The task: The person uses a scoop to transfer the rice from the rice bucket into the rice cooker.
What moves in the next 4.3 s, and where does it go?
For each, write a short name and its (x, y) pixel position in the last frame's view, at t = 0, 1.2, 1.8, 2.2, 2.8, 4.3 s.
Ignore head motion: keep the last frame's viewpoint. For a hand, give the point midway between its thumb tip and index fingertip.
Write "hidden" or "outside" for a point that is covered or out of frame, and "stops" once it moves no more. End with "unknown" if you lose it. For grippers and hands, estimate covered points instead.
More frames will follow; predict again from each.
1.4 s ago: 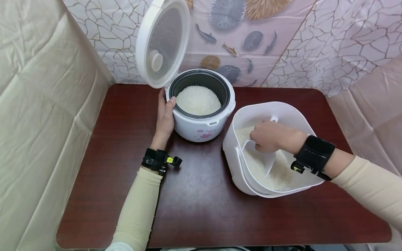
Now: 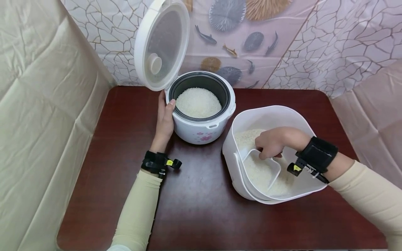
white plastic rice scoop: (264, 167) (264, 168) (263, 167) (264, 166) (261, 165) (267, 158)
right hand: (270, 155) (269, 155) (271, 154) (271, 154) (270, 153) (274, 144)

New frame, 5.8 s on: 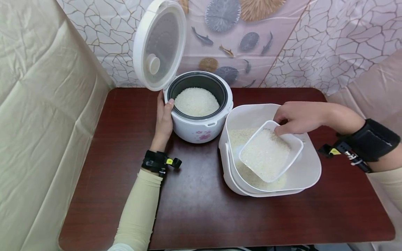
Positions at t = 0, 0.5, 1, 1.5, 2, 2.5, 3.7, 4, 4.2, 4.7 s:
white plastic rice scoop: (273, 149) (272, 148) (272, 144) (270, 138) (268, 127) (263, 113) (235, 85) (231, 85) stops
right hand: (283, 133) (283, 133) (282, 130) (280, 126) (282, 118) (281, 105) (257, 82) (252, 81) (251, 82) (247, 81)

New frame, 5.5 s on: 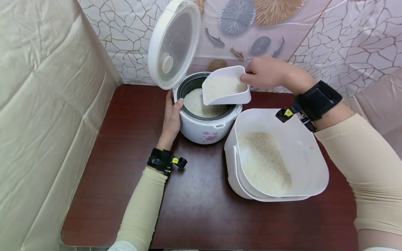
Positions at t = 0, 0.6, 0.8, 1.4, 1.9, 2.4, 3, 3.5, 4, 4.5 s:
white plastic rice scoop: (229, 86) (229, 86) (229, 87) (230, 87) (230, 87) (230, 88) (230, 89) (234, 90) (236, 91) (238, 91)

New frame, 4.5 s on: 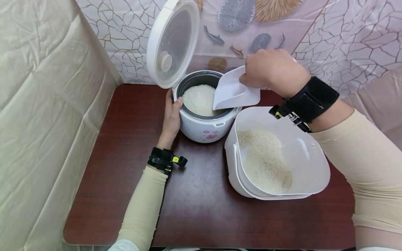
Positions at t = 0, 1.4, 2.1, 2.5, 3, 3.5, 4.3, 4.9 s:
white plastic rice scoop: (237, 89) (256, 84) (272, 95) (270, 103) (266, 106) (259, 117) (260, 118) (268, 121)
right hand: (254, 79) (285, 79) (304, 94) (299, 104) (292, 111) (286, 119) (285, 120) (290, 122)

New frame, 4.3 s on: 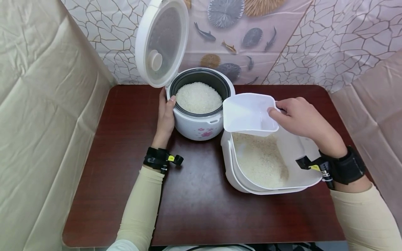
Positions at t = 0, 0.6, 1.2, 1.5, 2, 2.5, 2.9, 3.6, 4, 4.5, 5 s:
white plastic rice scoop: (253, 114) (261, 117) (268, 126) (263, 124) (255, 128) (262, 135) (265, 142) (264, 157) (259, 161) stops
right hand: (278, 115) (283, 116) (289, 126) (281, 124) (275, 121) (279, 129) (278, 136) (271, 147) (265, 153) (264, 155) (266, 150)

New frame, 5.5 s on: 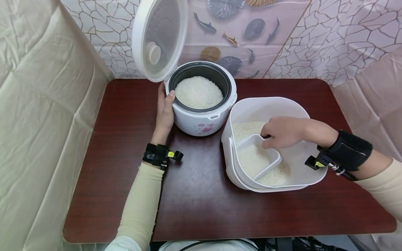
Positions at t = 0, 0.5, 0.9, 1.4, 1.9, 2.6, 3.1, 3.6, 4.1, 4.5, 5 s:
white plastic rice scoop: (261, 154) (264, 152) (268, 153) (272, 148) (275, 141) (280, 134) (281, 128) (277, 111) (268, 93) (256, 78) (243, 72)
right hand: (272, 142) (277, 139) (283, 138) (288, 136) (296, 129) (300, 123) (299, 119) (293, 105) (287, 89) (280, 75) (265, 68)

